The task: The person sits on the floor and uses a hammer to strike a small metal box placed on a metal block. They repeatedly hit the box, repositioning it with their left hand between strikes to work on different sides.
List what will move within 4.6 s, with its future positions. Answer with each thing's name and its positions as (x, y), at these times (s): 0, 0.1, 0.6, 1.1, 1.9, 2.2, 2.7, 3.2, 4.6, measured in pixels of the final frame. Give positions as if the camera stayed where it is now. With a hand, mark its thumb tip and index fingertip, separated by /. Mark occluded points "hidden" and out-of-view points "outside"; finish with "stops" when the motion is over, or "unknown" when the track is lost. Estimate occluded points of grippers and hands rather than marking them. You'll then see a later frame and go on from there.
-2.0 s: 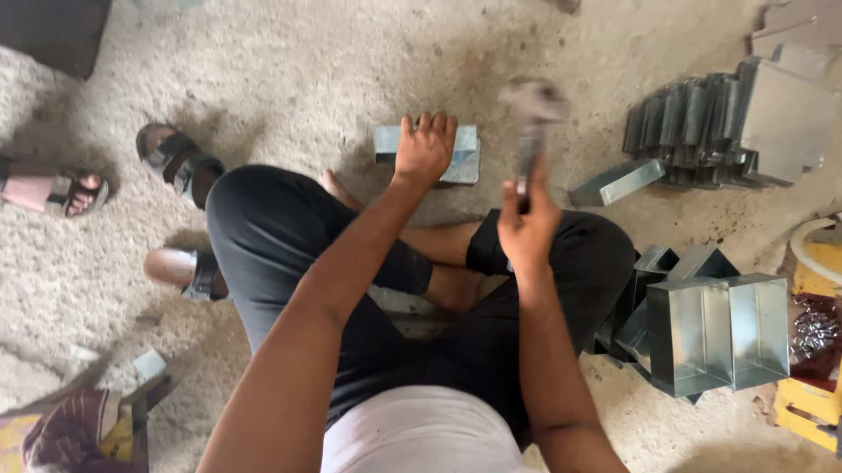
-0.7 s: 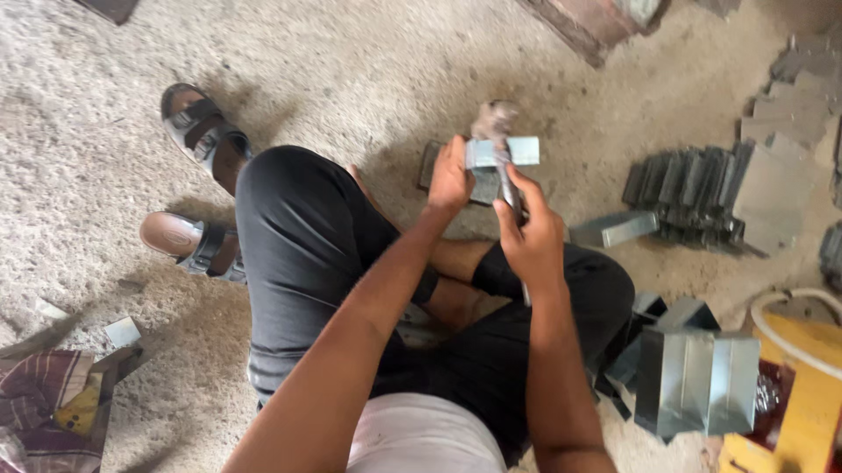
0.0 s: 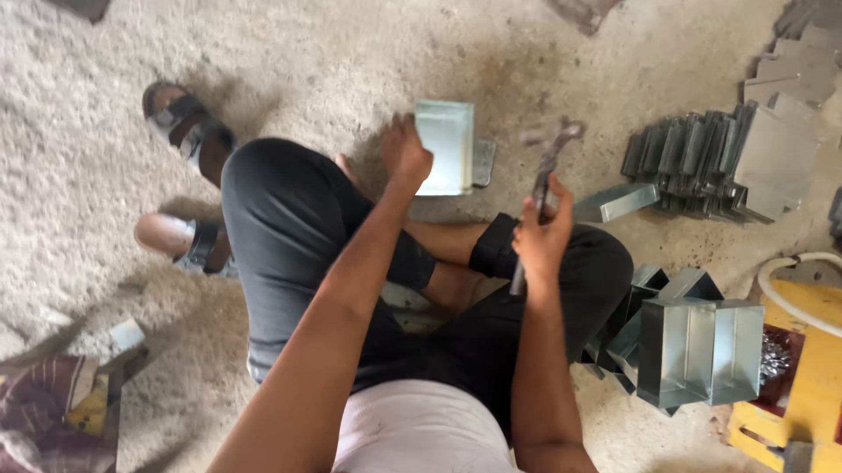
ball-peen hammer: (543, 181) (521, 191) (554, 160) (533, 163) (514, 198) (557, 176) (517, 214) (629, 268) (516, 184)
small sheet-metal box: (443, 147) (441, 153) (441, 146) (444, 152) (434, 150) (442, 139) (444, 144) (485, 153) (441, 150)
left hand: (420, 147)/(408, 113) (417, 150)/(406, 116) (417, 132)/(422, 95) (420, 134)/(425, 98) (458, 174)/(462, 156) (466, 123)/(456, 119) (471, 124)/(450, 132) (442, 138)/(453, 154) (473, 127)/(453, 144)
right hand: (526, 204)/(548, 182) (507, 204)/(525, 185) (529, 199)/(554, 181) (515, 193)/(535, 173) (500, 202)/(517, 189) (532, 207)/(558, 190) (503, 239)/(518, 218) (565, 267)/(580, 252) (508, 210)/(522, 194)

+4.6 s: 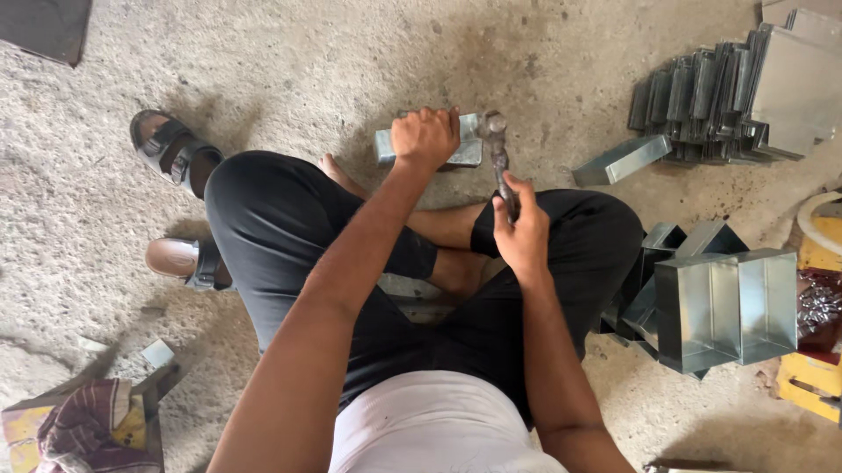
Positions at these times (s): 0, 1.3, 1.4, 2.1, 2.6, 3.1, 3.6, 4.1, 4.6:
ball-peen hammer: (501, 168) (498, 173) (513, 162) (523, 152) (525, 143) (508, 170) (529, 131) (463, 145) (539, 160)
small sheet-metal box: (426, 139) (420, 147) (427, 153) (430, 131) (430, 133) (429, 126) (474, 125) (477, 122) (437, 139)
left hand: (455, 111)/(439, 131) (426, 119)/(435, 113) (424, 126)/(442, 117) (446, 135)/(454, 112) (447, 127)/(451, 114) (440, 122)/(447, 102) (438, 142)/(436, 113) (440, 138)/(437, 108) (424, 142)/(406, 99)
right hand: (496, 196)/(509, 178) (487, 200)/(512, 170) (496, 199)/(522, 172) (511, 191)/(536, 163) (516, 168)/(530, 139) (499, 195)/(514, 169) (506, 185)/(547, 144) (471, 176)/(488, 135) (522, 189)/(547, 161)

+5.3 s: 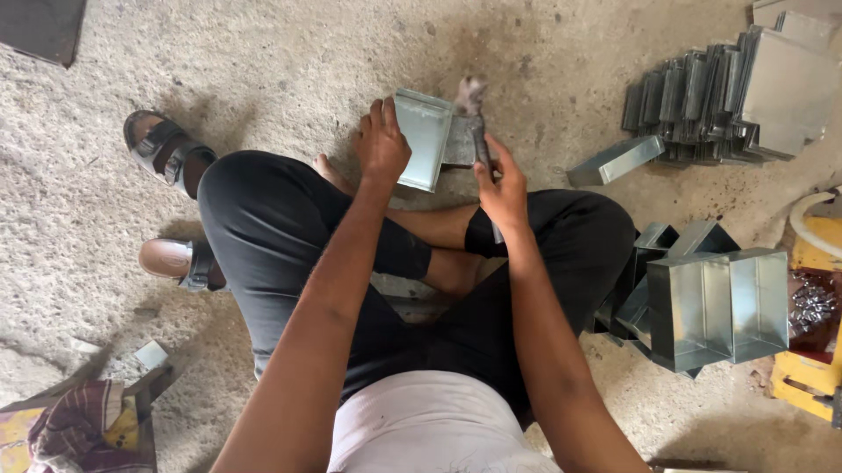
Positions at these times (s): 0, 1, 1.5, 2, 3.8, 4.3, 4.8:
ball-peen hammer: (480, 138) (503, 161) (704, 250) (517, 158) (476, 201) stops
small sheet-metal box: (420, 139) (428, 115) (463, 124) (461, 118) outside stops
small sheet-metal box: (691, 311) (691, 311) (691, 311) (691, 311) (691, 311) (691, 311) (502, 112)
left hand: (395, 140)/(388, 101) (443, 95)/(434, 99) (417, 107)/(422, 135) (418, 113)/(425, 138) (306, 70)/(296, 49) (658, 310)/(707, 321) (467, 164)/(490, 145)
right hand: (478, 168)/(491, 139) (490, 185)/(513, 166) (607, 272)/(700, 259) (505, 230)/(527, 192) (461, 217)/(481, 194) (460, 211)/(460, 206) (470, 204)/(468, 204)

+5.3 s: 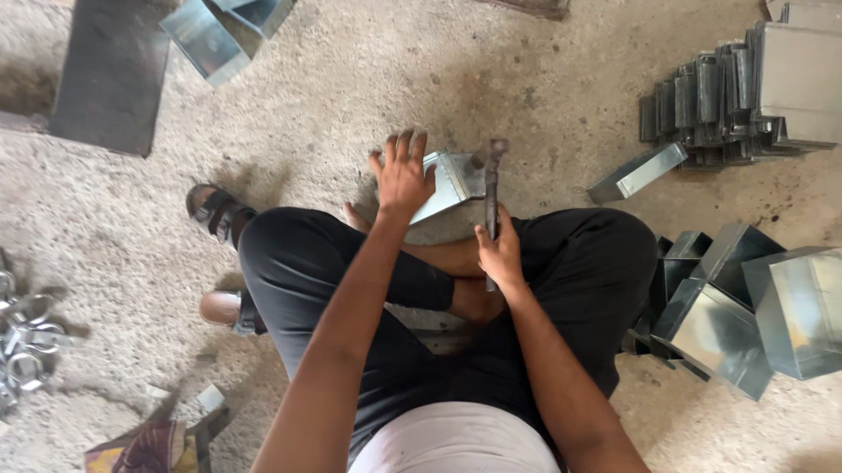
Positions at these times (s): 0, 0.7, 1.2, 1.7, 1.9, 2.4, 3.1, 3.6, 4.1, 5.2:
ball-peen hammer: (492, 194) (489, 191) (619, 142) (519, 162) (494, 165) (506, 164) (443, 156) (450, 175) (488, 178) (506, 170)
small sheet-metal box: (432, 187) (424, 189) (422, 162) (424, 169) (423, 163) (444, 141) (450, 147) (456, 146) (415, 162) (423, 146)
left hand: (428, 170)/(420, 137) (423, 163)/(441, 145) (437, 156)/(439, 141) (438, 155)/(438, 143) (438, 153)/(438, 142) (419, 161)/(412, 139) (426, 168)/(416, 145) (425, 168)/(413, 142) (396, 174)/(371, 145) (431, 152)/(439, 133)
right hand: (477, 228)/(489, 205) (482, 224)/(498, 200) (546, 215)/(587, 179) (509, 208)/(525, 179) (498, 205)/(513, 175) (498, 240)/(528, 197) (454, 213)/(461, 181) (459, 224)/(461, 196) (487, 218)/(496, 196) (495, 209)/(508, 184)

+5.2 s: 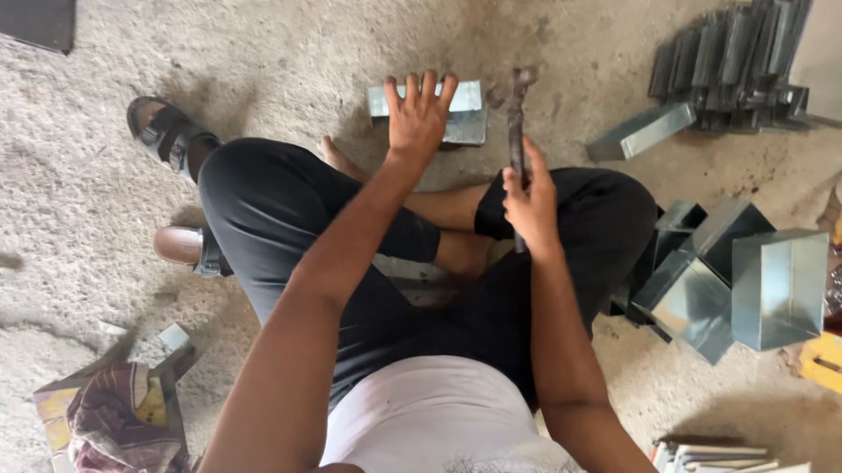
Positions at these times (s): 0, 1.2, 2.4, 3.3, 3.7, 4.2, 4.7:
ball-peen hammer: (516, 138) (536, 142) (476, 227) (495, 171) (520, 155) (497, 160) (629, 144)
small sheet-metal box: (424, 101) (418, 113) (474, 113) (397, 132) (418, 157) (417, 154) (420, 119)
left hand: (432, 109)/(444, 87) (454, 89)/(435, 106) (422, 110)/(428, 125) (407, 116)/(434, 88) (422, 125)/(444, 99) (425, 127)/(443, 108) (435, 114)/(440, 94)
right hand: (501, 181)/(516, 153) (514, 191)/(544, 159) (478, 267)/(486, 238) (490, 210)/(506, 189) (508, 204)/(527, 176) (493, 191)/(508, 175) (601, 201)/(623, 171)

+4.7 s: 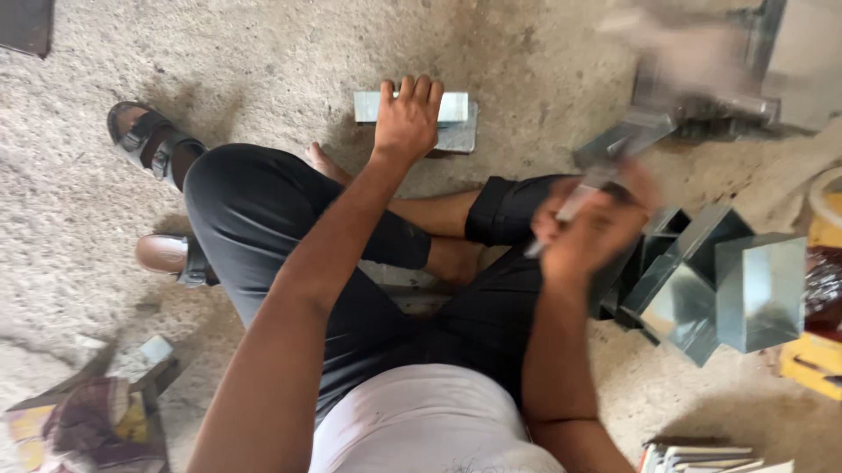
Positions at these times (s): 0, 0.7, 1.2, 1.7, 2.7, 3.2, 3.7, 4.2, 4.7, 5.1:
ball-peen hammer: (625, 138) (590, 104) (507, 155) (568, 179) (507, 141) (511, 160) (484, 172) (603, 144) (505, 146) (515, 167)
small sheet-metal box: (410, 109) (412, 118) (414, 107) (455, 110) (434, 116) (418, 125) (418, 106) (431, 126) (419, 125) (417, 118)
left hand: (426, 104)/(431, 82) (430, 104)/(436, 88) (430, 104)/(435, 87) (420, 127)/(410, 95) (413, 125)/(390, 88) (452, 135)/(444, 117) (388, 101)/(390, 77) (397, 119)/(399, 75) (393, 118)/(387, 81) (452, 131)/(453, 107)
right hand: (596, 197)/(618, 166) (567, 159)/(585, 133) (492, 185)/(513, 165) (523, 248)/(570, 215) (496, 188)/(514, 159) (499, 190)/(515, 170) (482, 194)/(501, 176) (556, 189)/(575, 153) (500, 178)/(511, 163) (498, 188)/(502, 180)

